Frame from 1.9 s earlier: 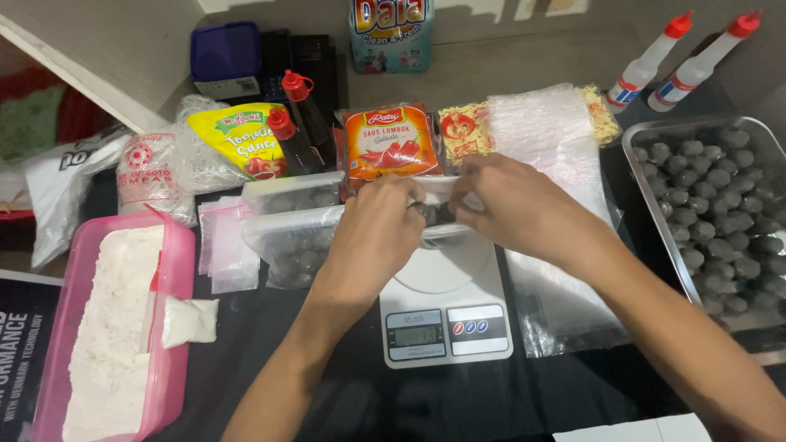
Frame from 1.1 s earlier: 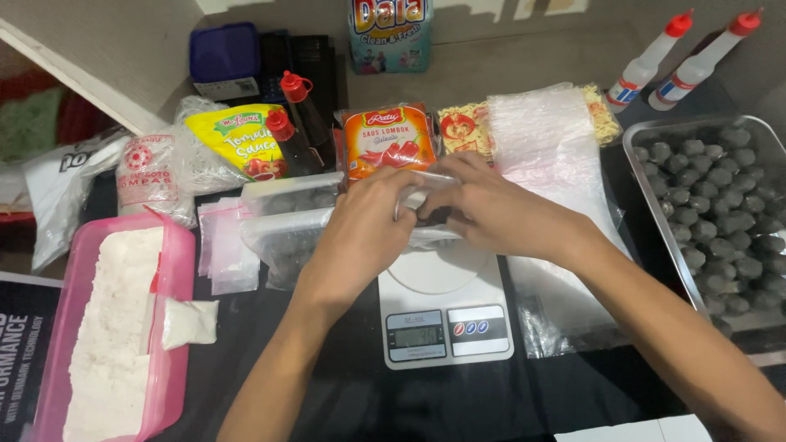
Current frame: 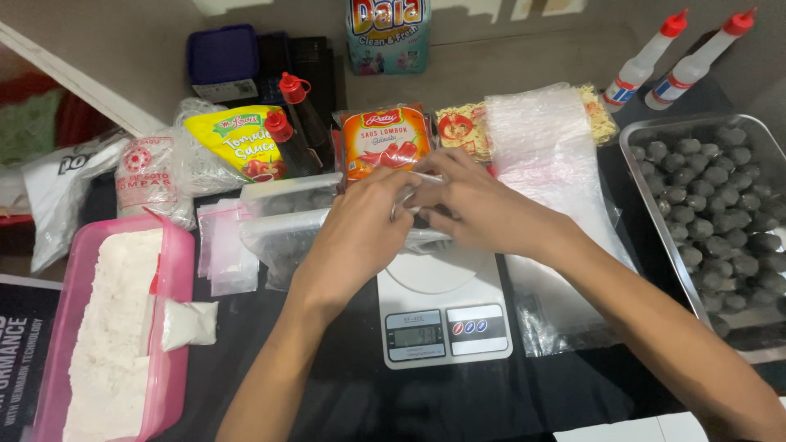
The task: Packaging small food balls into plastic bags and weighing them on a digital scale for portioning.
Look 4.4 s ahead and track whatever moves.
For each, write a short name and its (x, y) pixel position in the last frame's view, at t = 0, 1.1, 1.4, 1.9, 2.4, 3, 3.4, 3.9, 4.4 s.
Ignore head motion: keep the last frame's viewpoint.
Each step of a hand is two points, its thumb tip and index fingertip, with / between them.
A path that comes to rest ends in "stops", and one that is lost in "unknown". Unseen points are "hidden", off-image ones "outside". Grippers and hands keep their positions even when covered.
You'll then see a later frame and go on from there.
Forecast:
left hand: (400, 211)/(421, 185) (401, 210)/(411, 226) (413, 197)/(412, 212) (406, 244)/(413, 211) (417, 236)/(407, 207) (412, 183)/(398, 174) (399, 157)/(400, 134) (404, 155)/(405, 120) (408, 166)/(409, 133)
right hand: (423, 219)/(410, 217) (467, 205)/(468, 203) (455, 213)/(467, 209) (465, 239)/(452, 203) (463, 222)/(451, 215) (481, 203)/(467, 182) (503, 212)/(486, 189) (570, 219)/(554, 196) (741, 181)/(736, 161)

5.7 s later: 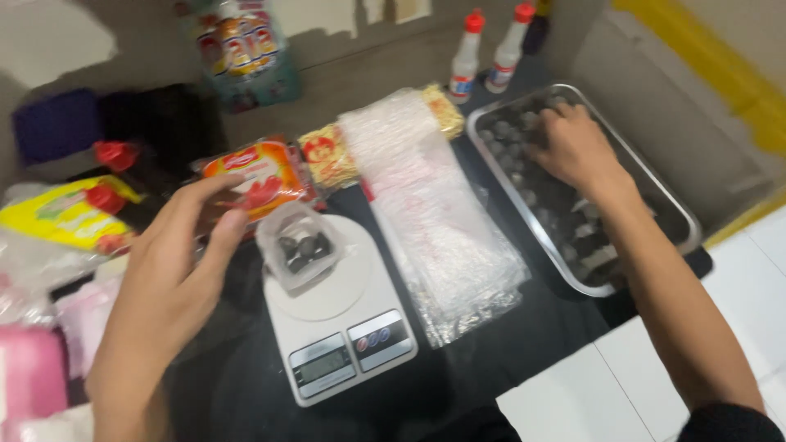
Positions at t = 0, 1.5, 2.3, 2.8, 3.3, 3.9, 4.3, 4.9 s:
left hand: (237, 216)/(237, 182) (275, 250)/(265, 233) (248, 218)/(248, 216) (165, 189)/(188, 220) (174, 191)/(196, 219) (191, 195)/(219, 206) (207, 195)/(229, 209) (214, 198)/(225, 213)
right hand: (529, 151)/(546, 130) (312, 247)/(300, 232) (351, 234)/(336, 206) (396, 219)/(384, 195) (411, 253)/(398, 225) (551, 184)/(552, 162) (572, 171)/(567, 148) (542, 180)/(524, 153)

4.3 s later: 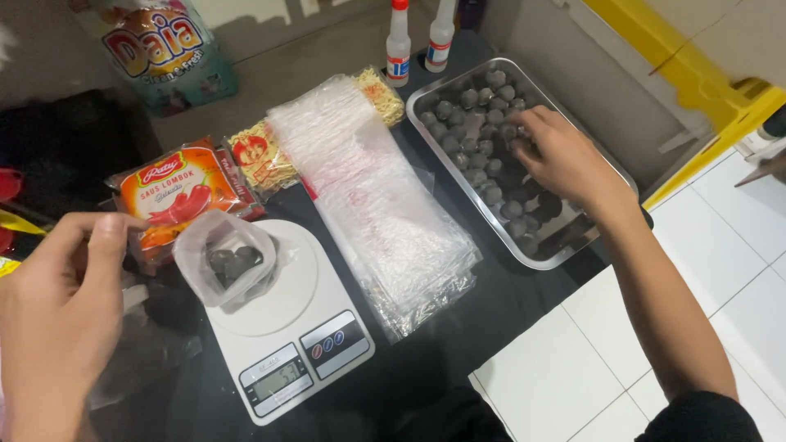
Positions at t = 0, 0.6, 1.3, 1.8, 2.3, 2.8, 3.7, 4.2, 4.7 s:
clear plastic bag of dark food balls: (228, 259) (228, 259) (228, 259) (228, 259) (228, 259) (220, 254) (206, 262) (225, 269) (228, 265)
dark round food ball: hidden hidden hidden hidden (271, 205) (196, 258) (196, 258) (196, 258) (209, 259)
left hand: (109, 219)/(142, 230) (120, 221)/(140, 235) (99, 225)/(122, 239) (77, 225)/(98, 245) (145, 248)/(152, 276) (187, 247)/(173, 287) (138, 242)/(111, 269) (191, 291)/(223, 262) (192, 298)/(218, 238)
right hand: (515, 147)/(508, 124) (490, 158)/(468, 132) (486, 153)/(473, 120) (475, 129)/(472, 105) (277, 231)/(256, 198) (219, 244)/(195, 225) (274, 259)/(243, 229) (234, 273)/(268, 266) (267, 272)/(268, 268)

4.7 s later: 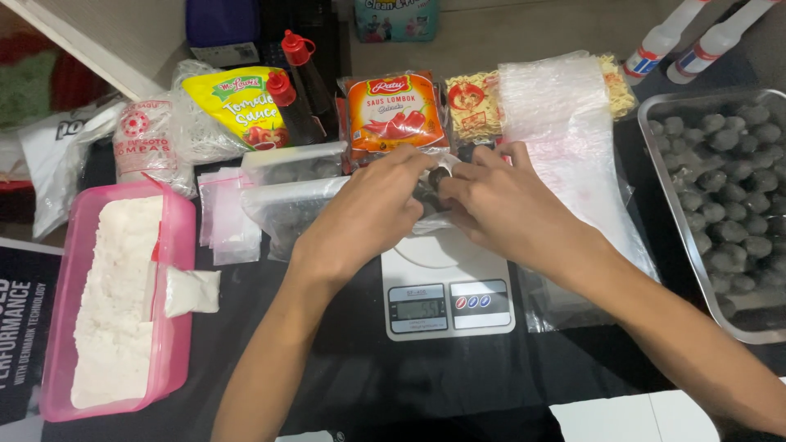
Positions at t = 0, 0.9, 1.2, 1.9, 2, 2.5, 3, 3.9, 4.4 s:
left hand: (402, 206)/(438, 163) (409, 195)/(437, 152) (411, 199)/(442, 154) (409, 214)/(455, 165) (413, 212)/(455, 167) (408, 202)/(433, 176) (413, 199)/(431, 183) (403, 163)/(421, 106) (402, 172)/(415, 119)
right hand: (454, 213)/(458, 209) (441, 223)/(443, 222) (447, 225)/(444, 222) (472, 237)/(470, 225) (469, 238)/(471, 224) (473, 210)/(477, 206) (480, 206)/(485, 200) (596, 228)/(586, 199) (734, 203)/(731, 186)

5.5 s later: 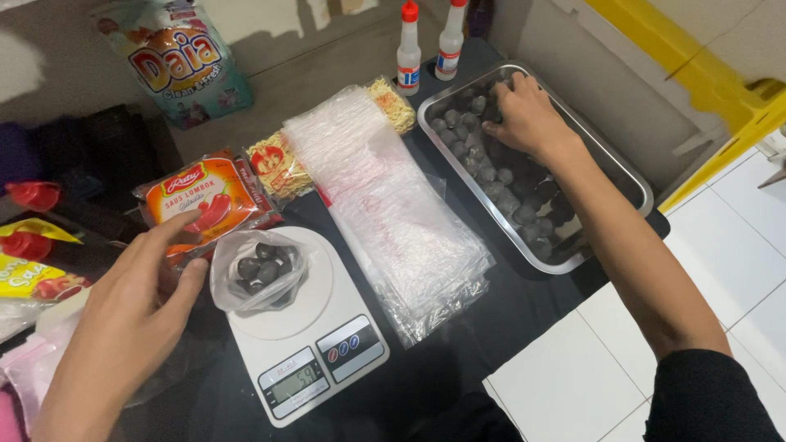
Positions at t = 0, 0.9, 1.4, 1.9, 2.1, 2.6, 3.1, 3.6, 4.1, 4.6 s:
dark round food ball: hidden (473, 124) (285, 253) (246, 283) (246, 283) (246, 283) (246, 283) (246, 283) hidden hidden
dark round food ball: hidden (489, 129) (317, 250) (283, 254) (305, 244) (383, 222) (326, 235) (280, 246) (273, 262) (273, 262)
left hand: (198, 270)/(197, 218) (174, 268)/(166, 215) (161, 276)/(155, 215) (160, 275)/(154, 222) (163, 273)/(155, 216) (176, 274)/(175, 219) (196, 272)/(195, 223) (198, 273)/(197, 227) (199, 272)/(197, 224) (203, 277)/(206, 224)
right hand: (486, 127)/(497, 95) (470, 147)/(460, 120) (285, 292)/(245, 268) (250, 299)/(210, 267) (272, 286)/(250, 260) (360, 249)/(351, 229) (300, 269)/(285, 249) (263, 282)/(221, 250) (281, 282)/(257, 259) (361, 306)/(338, 286)

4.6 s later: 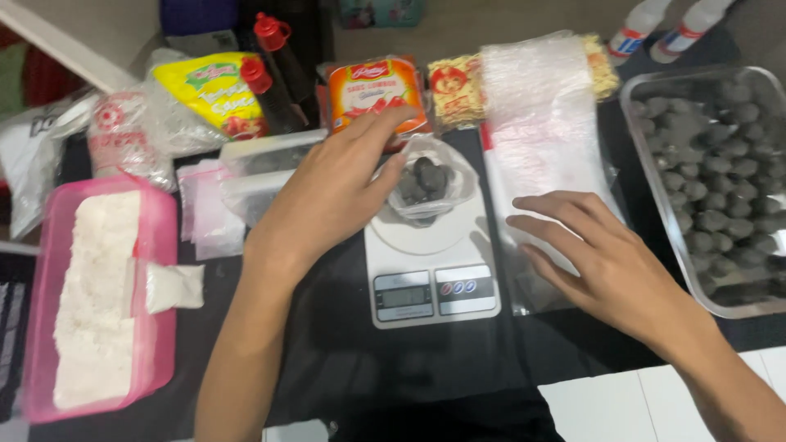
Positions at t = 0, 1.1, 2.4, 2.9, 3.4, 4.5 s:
dark round food ball: hidden hidden (574, 146) (416, 168) (409, 163) (409, 163)
dark round food ball: hidden hidden (598, 161) (531, 168) (463, 176) (510, 182)
right hand: (525, 254)/(512, 225) (715, 109)/(737, 94) (573, 172)/(558, 142) (437, 190)/(408, 159) (442, 189)/(428, 154) (507, 205)/(502, 179)

